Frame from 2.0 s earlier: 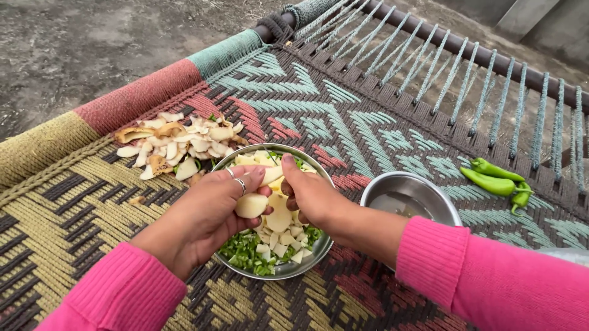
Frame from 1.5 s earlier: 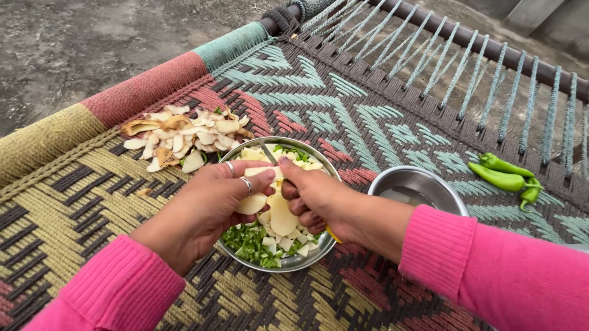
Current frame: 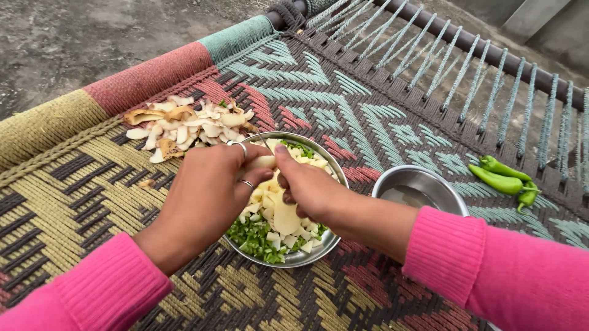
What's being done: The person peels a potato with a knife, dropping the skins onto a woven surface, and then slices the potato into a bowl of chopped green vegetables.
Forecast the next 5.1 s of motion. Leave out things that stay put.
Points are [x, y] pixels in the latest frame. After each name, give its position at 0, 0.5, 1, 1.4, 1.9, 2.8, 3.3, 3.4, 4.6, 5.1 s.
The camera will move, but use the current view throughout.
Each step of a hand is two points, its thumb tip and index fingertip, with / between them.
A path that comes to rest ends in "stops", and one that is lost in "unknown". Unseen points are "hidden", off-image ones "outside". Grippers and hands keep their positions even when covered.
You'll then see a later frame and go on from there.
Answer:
yellow-handled knife: [274, 156] [257, 145] [263, 153] [268, 159] [274, 166] [274, 172] [275, 170] [275, 170] [278, 182] [281, 186]
peeled potato piece: [260, 164] [251, 187] [243, 208] [251, 189] [258, 188] [255, 192] [253, 195] [252, 193] [247, 201] [250, 203]
left hand: [268, 172]/[266, 155] [265, 167]/[273, 154] [268, 181]/[273, 173] [262, 164]/[268, 163] [258, 159]/[274, 170] [255, 162]/[263, 164] [259, 165]/[260, 169] [257, 160]/[259, 167] [263, 169]/[264, 176] [266, 171]/[271, 176]
right hand: [282, 149]/[284, 189] [276, 154]/[285, 185] [274, 164]/[296, 196] [285, 149]/[286, 191] [281, 152]/[275, 192] [276, 151]/[272, 188] [277, 154]/[288, 194] [277, 153]/[291, 193] [275, 156]/[287, 195] [276, 156]/[280, 193]

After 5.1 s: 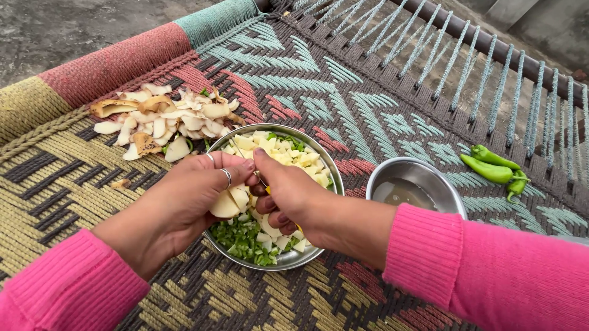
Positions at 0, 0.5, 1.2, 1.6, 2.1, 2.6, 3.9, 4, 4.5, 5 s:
yellow-handled knife: [262, 182] [270, 181] [259, 168] hidden hidden hidden [271, 178] [266, 169] [271, 178] [264, 166]
peeled potato piece: [230, 200] [237, 187] [233, 189] [233, 192] [228, 198] [225, 203] [234, 198] [232, 200] [237, 200] [243, 204]
left hand: [247, 167]/[252, 171] [244, 164]/[253, 169] [247, 158]/[253, 162] [243, 163]/[249, 170] [252, 173]/[256, 173] [251, 167]/[254, 174] [251, 162]/[260, 166] [251, 165]/[261, 169] [255, 161]/[260, 168] [260, 163]/[249, 171]
right hand: [257, 151]/[262, 190] [266, 156]/[273, 193] [267, 143]/[261, 180] [269, 143]/[271, 183] [269, 145]/[275, 186] [271, 150]/[280, 189] [265, 146]/[270, 187] [267, 147]/[270, 188] [269, 145]/[269, 189] [270, 157]/[282, 195]

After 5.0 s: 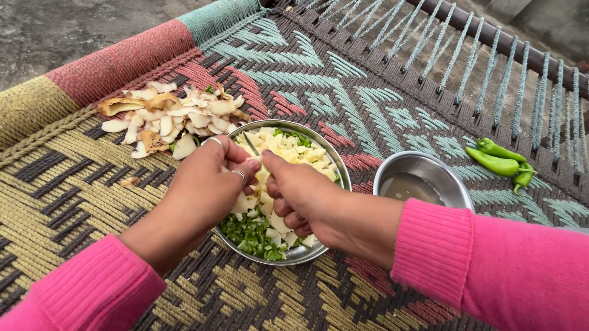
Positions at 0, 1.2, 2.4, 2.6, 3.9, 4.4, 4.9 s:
yellow-handled knife: [262, 162] [264, 176] [294, 186] [300, 198] hidden hidden hidden
peeled potato piece: [242, 201] hidden [234, 189] [241, 173] hidden [261, 171] [262, 174]
left hand: [259, 159]/[247, 167] [258, 167]/[255, 158] [249, 159]/[252, 164] [252, 164]/[259, 157] stops
right hand: [269, 153]/[281, 191] [267, 163]/[271, 192] [275, 163]/[292, 191] [270, 157]/[283, 190] [269, 151]/[299, 191] [268, 149]/[294, 189] [268, 160]/[293, 189]

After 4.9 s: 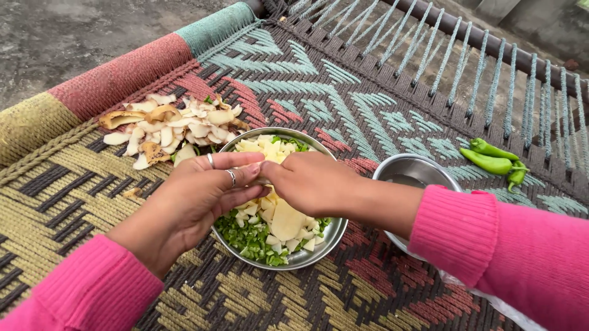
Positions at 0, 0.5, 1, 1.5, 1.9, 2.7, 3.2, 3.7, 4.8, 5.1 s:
yellow-handled knife: hidden [276, 173] [297, 177] [296, 171] [292, 176] [289, 178] [279, 169] [286, 174] [286, 175] [274, 166]
peeled potato piece: [260, 179] [230, 159] [252, 173] [254, 181] [254, 186] [249, 191] [251, 195] [250, 193] [248, 188] [245, 194]
left hand: [252, 168]/[261, 162] [221, 145]/[234, 152] [257, 158]/[267, 154] [256, 160]/[266, 165] [258, 159]/[268, 166] [256, 162]/[262, 170] [259, 168]/[269, 172] [259, 160]/[269, 169] [259, 153]/[269, 163] [262, 161]/[271, 171]
right hand: [266, 166]/[292, 194] [282, 165]/[327, 196] [280, 148]/[288, 180] [282, 148]/[295, 176] [280, 145]/[285, 178] [279, 141]/[284, 183] [276, 144]/[283, 184] [279, 141]/[287, 181] [276, 132]/[279, 179] [273, 136]/[289, 179]

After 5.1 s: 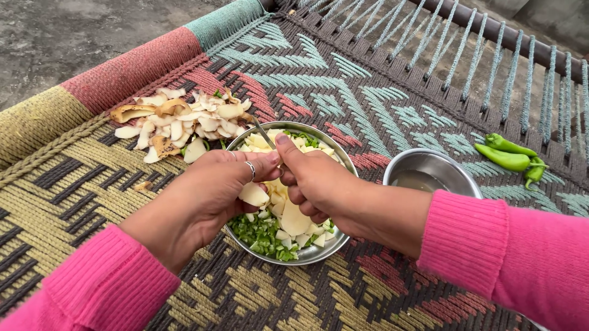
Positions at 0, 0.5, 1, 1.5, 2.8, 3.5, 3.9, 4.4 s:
yellow-handled knife: [283, 165] [282, 158] [279, 165] [277, 166] [297, 176] hidden hidden hidden
peeled potato piece: [254, 193] [255, 193] [256, 191] [253, 195] [247, 160] hidden hidden [246, 158]
left hand: [272, 159]/[280, 170] [269, 157]/[279, 168] [269, 159]/[277, 168] [268, 149]/[277, 162] [276, 158]/[268, 158] [273, 163]/[281, 158] [272, 167]/[277, 163] [269, 154]/[271, 150]
right hand: [283, 134]/[299, 178] [282, 140]/[278, 179] [282, 141]/[284, 187] [278, 143]/[296, 183] [287, 147]/[289, 186] [279, 145]/[289, 191] [278, 150]/[301, 196] [282, 143]/[297, 191]

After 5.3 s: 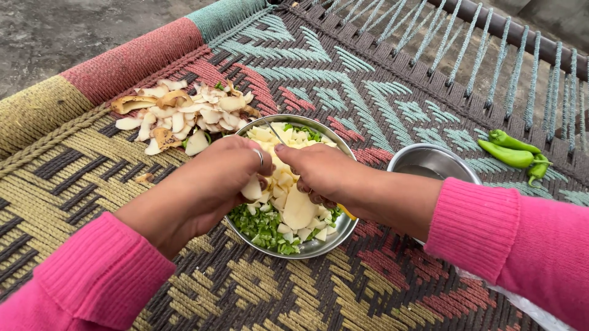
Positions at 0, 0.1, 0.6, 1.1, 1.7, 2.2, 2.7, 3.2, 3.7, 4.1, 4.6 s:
yellow-handled knife: [299, 166] [298, 166] [300, 171] [304, 177] [303, 170] [291, 158] [290, 166] [303, 182] [283, 156] [298, 175] [286, 165]
peeled potato piece: [251, 188] [256, 187] [255, 153] [274, 148] [276, 141] [260, 156] [244, 172] [227, 187] [235, 194] [235, 186] [242, 186]
left hand: [273, 166]/[276, 167] [278, 161]/[285, 163] [274, 150]/[269, 159] [290, 158]/[280, 157] [288, 152]/[264, 148] [283, 140]/[271, 153] [276, 154]/[269, 161] [267, 145]/[273, 151] [276, 151]/[273, 162] [270, 149]/[275, 155] [275, 149]/[281, 159]
right hand: [280, 148]/[287, 180] [279, 149]/[288, 180] [280, 148]/[295, 180] [293, 137]/[297, 180] [288, 136]/[306, 176] [290, 133]/[312, 177] [284, 143]/[314, 182] [284, 142]/[304, 188] [284, 138]/[291, 180] [286, 141]/[296, 179] [284, 132]/[290, 177]

